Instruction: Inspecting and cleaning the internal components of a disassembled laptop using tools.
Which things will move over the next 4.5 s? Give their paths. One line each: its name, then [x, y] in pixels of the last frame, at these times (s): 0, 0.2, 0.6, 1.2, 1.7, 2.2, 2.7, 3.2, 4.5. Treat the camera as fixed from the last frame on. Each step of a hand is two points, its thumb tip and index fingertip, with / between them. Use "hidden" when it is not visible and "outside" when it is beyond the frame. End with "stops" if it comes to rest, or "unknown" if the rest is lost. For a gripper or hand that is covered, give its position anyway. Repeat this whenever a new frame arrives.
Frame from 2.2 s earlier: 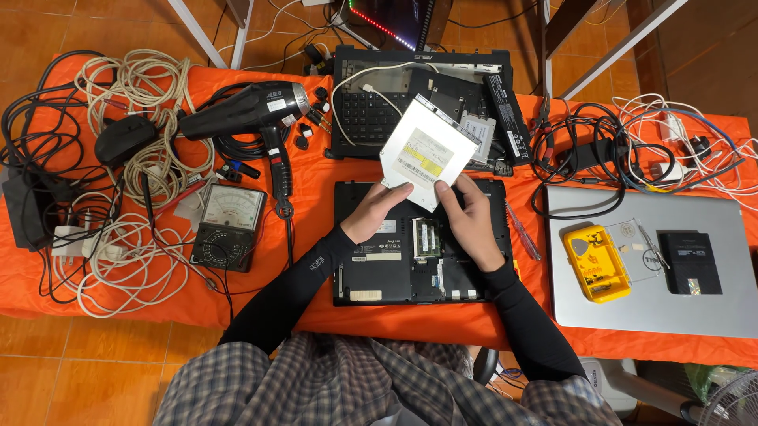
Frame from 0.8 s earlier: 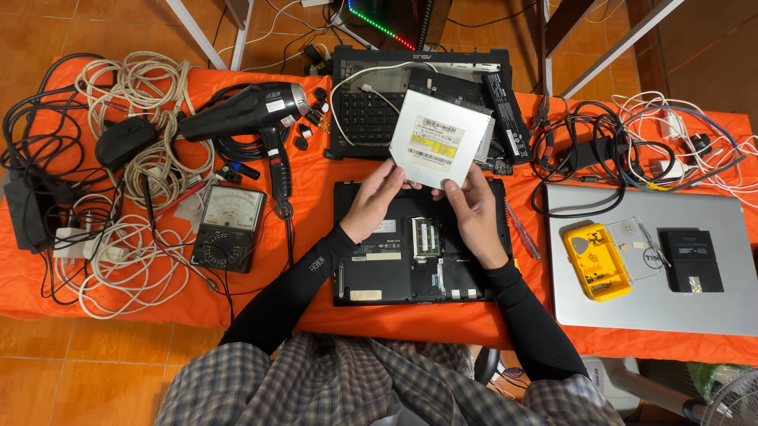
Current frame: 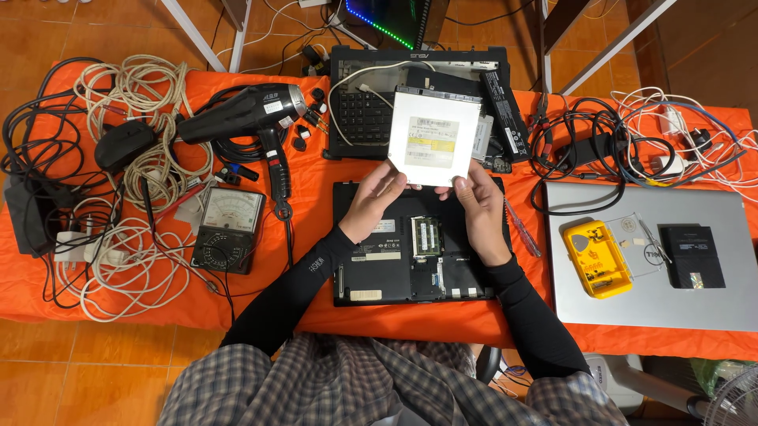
silver optical drive with yellow label: [434, 137] [430, 138] [427, 141] [422, 135] [427, 138] [409, 169] [395, 177] [409, 183] [407, 208]
left hand: [403, 175]/[417, 164] [400, 173]/[416, 165] [394, 171]/[411, 162] [397, 172]/[410, 161] [402, 185]/[411, 175] [370, 210]/[398, 166] [372, 197]/[386, 129] [409, 223]/[388, 133] [383, 187]/[424, 189]
right hand: [458, 177]/[449, 157] [465, 179]/[453, 152] [463, 186]/[452, 154] [452, 182]/[441, 170] [467, 175]/[447, 178] [469, 179]/[443, 178] [449, 187]/[430, 178] [413, 240]/[433, 163] [400, 253]/[416, 185]

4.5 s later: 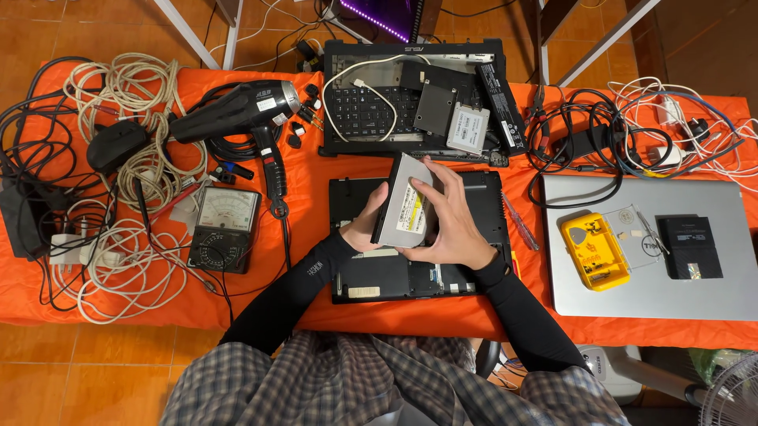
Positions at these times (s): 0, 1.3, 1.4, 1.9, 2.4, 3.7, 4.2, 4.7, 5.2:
left hand: [382, 182]/[423, 183] [393, 197]/[418, 172] stops

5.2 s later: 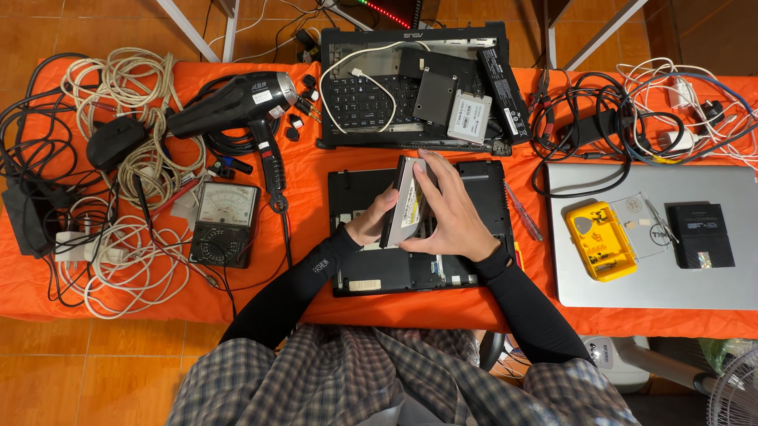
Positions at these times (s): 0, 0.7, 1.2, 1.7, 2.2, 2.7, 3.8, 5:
silver optical drive with yellow label: [404, 202] [403, 202] [402, 202] [402, 199] [236, 138] [207, 126] [282, 150] [318, 163]
black hair dryer: [239, 102] [239, 102] [239, 102] [239, 102] [239, 102] [268, 86] [414, 144] [424, 139]
left hand: [392, 192]/[419, 174] [392, 191]/[420, 174] [391, 193]/[418, 173] [388, 184]/[419, 162] [184, 151]/[232, 86] [195, 158]/[214, 105] [231, 154]/[274, 101] [287, 167]/[324, 117]
right hand: [399, 240]/[415, 165] [399, 240]/[414, 164] [397, 241]/[412, 165] [391, 241]/[407, 159] [336, 159]/[335, 127] [270, 140]/[286, 122] [421, 186]/[423, 181] [441, 184]/[441, 185]

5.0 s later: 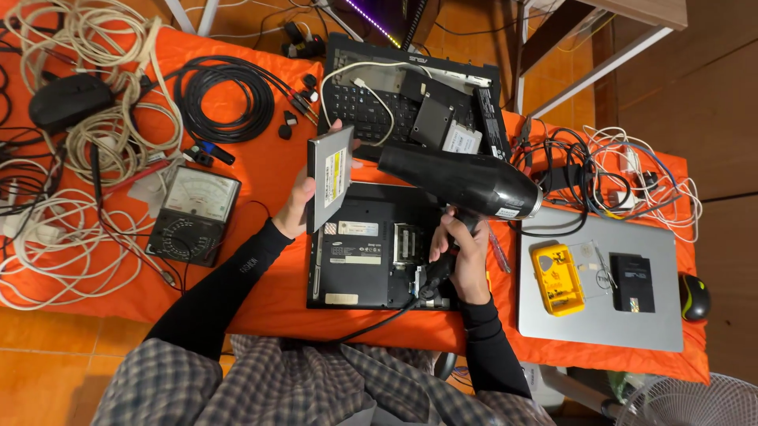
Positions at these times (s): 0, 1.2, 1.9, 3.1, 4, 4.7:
silver optical drive with yellow label: [330, 175] [320, 163] [305, 152] [306, 140] stops
black hair dryer: [457, 180] [470, 187] [475, 191] [447, 191] stops
left hand: [304, 176]/[339, 127] [327, 187]/[294, 108] [266, 159]/[285, 107] [296, 160]/[264, 115] [285, 154]/[271, 117] [280, 152]/[267, 112]
right hand: [448, 217]/[446, 217] [450, 221]/[448, 220] [445, 227]/[442, 224] [435, 225]/[433, 223] stops

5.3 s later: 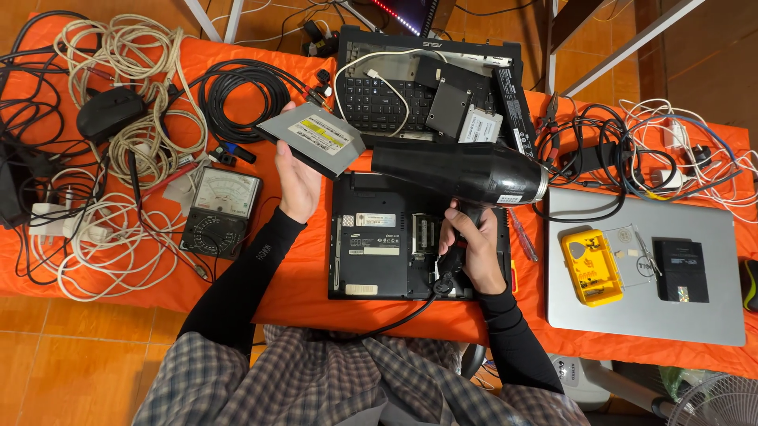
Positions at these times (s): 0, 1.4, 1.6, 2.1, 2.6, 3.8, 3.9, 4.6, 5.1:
silver optical drive with yellow label: [313, 138] [303, 139] [303, 140] [307, 139] [322, 132] [293, 129] [293, 131] [301, 140] [314, 150]
left hand: [280, 143]/[290, 105] [252, 135]/[302, 100] [248, 135]/[305, 101] [253, 135]/[317, 101] [266, 129]/[319, 104] [286, 129]/[311, 132] [286, 130]/[311, 140] [255, 126]/[312, 102] [267, 126]/[329, 106]

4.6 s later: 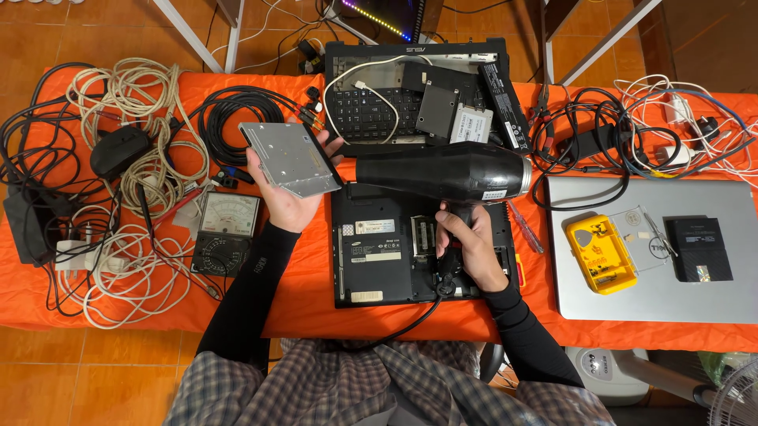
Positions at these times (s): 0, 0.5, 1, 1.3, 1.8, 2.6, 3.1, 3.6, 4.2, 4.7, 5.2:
silver optical drive with yellow label: [291, 157] [304, 165] [318, 173] [324, 177] [323, 180] [326, 187] [310, 176] [293, 162] [290, 158] [299, 154] [314, 159]
left hand: [245, 150]/[297, 120] [255, 148]/[314, 122] [284, 161]/[333, 127] [298, 170]/[339, 130] [284, 161]/[349, 138] [290, 173]/[356, 150] [261, 175]/[329, 126] [242, 165]/[295, 115] [250, 169]/[275, 121] [281, 173]/[265, 123] [320, 181]/[294, 115]

